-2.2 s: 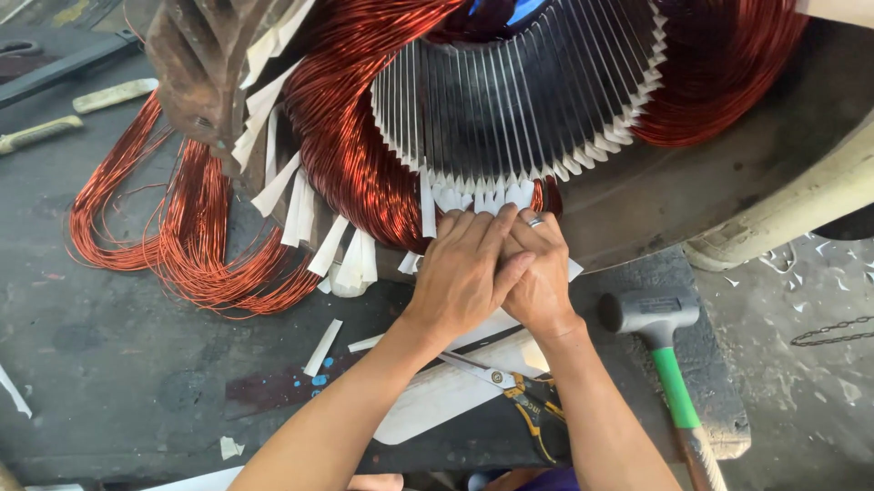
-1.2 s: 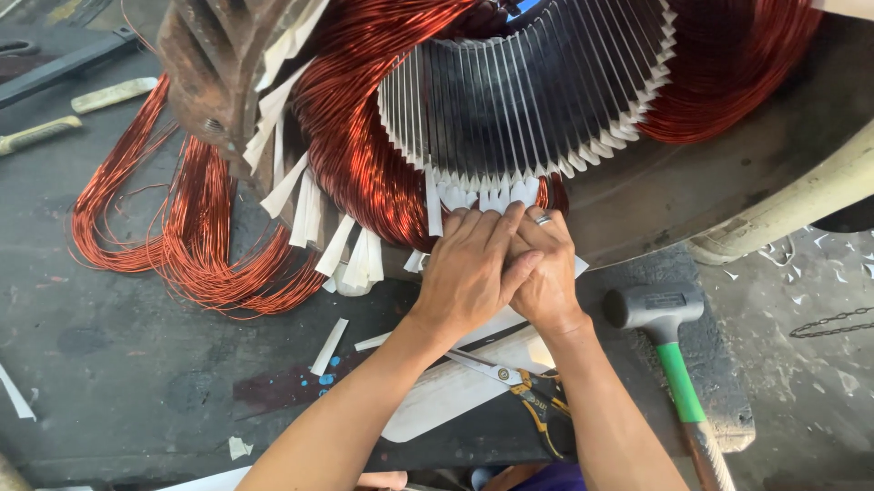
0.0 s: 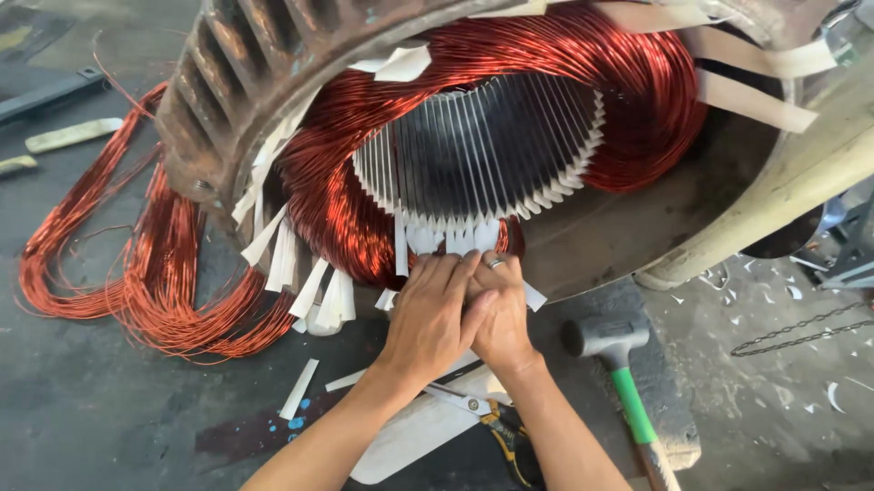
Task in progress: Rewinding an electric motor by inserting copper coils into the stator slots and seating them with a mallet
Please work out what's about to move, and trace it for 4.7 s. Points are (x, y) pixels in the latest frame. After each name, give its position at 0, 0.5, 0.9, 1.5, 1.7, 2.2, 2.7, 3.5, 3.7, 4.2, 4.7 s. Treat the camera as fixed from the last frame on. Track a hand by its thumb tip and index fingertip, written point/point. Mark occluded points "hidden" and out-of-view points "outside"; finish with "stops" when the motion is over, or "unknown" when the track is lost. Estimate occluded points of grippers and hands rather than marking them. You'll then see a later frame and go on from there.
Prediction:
right hand: (463, 296)/(458, 300) (460, 286)/(460, 294) (458, 289)/(459, 294) (459, 286)/(459, 292) (464, 288)/(459, 291) (463, 283)/(464, 288) (438, 292)/(441, 297) (464, 290)/(466, 299) stops

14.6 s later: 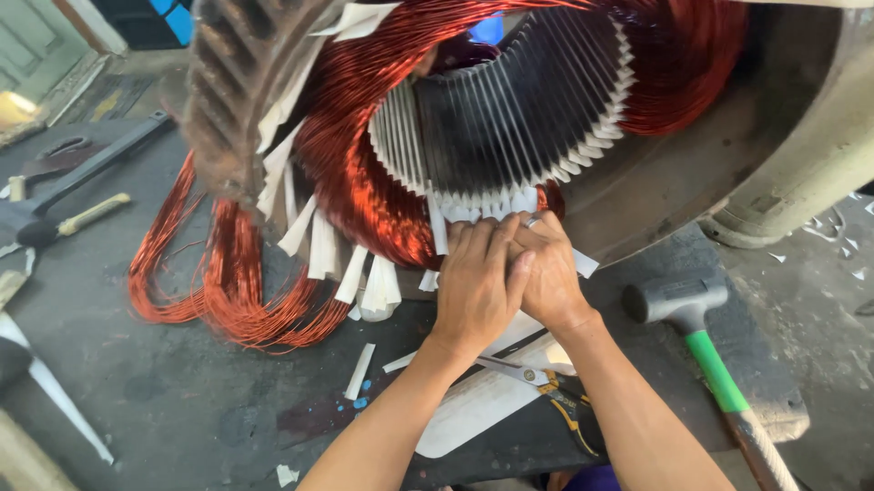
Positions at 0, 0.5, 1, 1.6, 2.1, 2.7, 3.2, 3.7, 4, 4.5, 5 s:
right hand: (493, 249)/(500, 255) (500, 248)/(509, 256) (511, 240)/(516, 249) (504, 245)/(515, 253) (495, 246)/(502, 254) stops

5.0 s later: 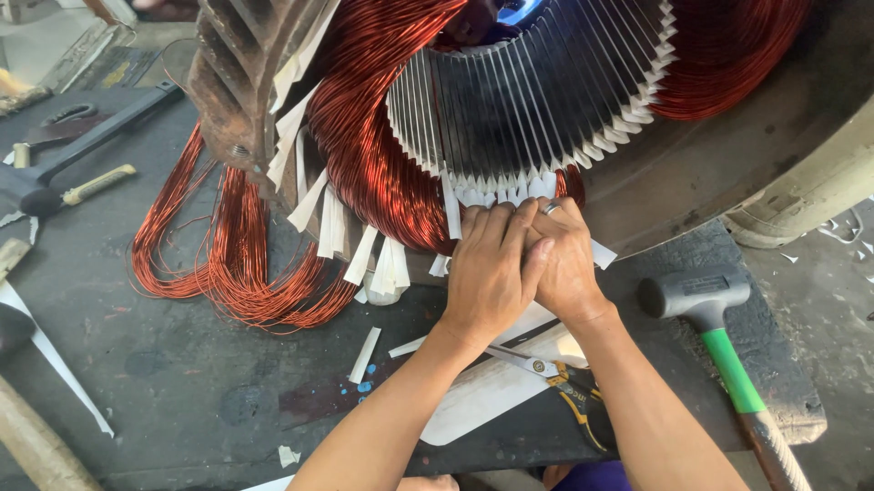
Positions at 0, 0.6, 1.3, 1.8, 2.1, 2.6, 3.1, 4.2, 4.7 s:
right hand: (506, 233)/(515, 240) (514, 232)/(519, 243) (511, 234)/(518, 243) (512, 232)/(519, 243) (513, 233)/(518, 243) (514, 229)/(518, 241) (516, 231)/(520, 245) (520, 234)/(526, 243) (525, 232)/(529, 236)

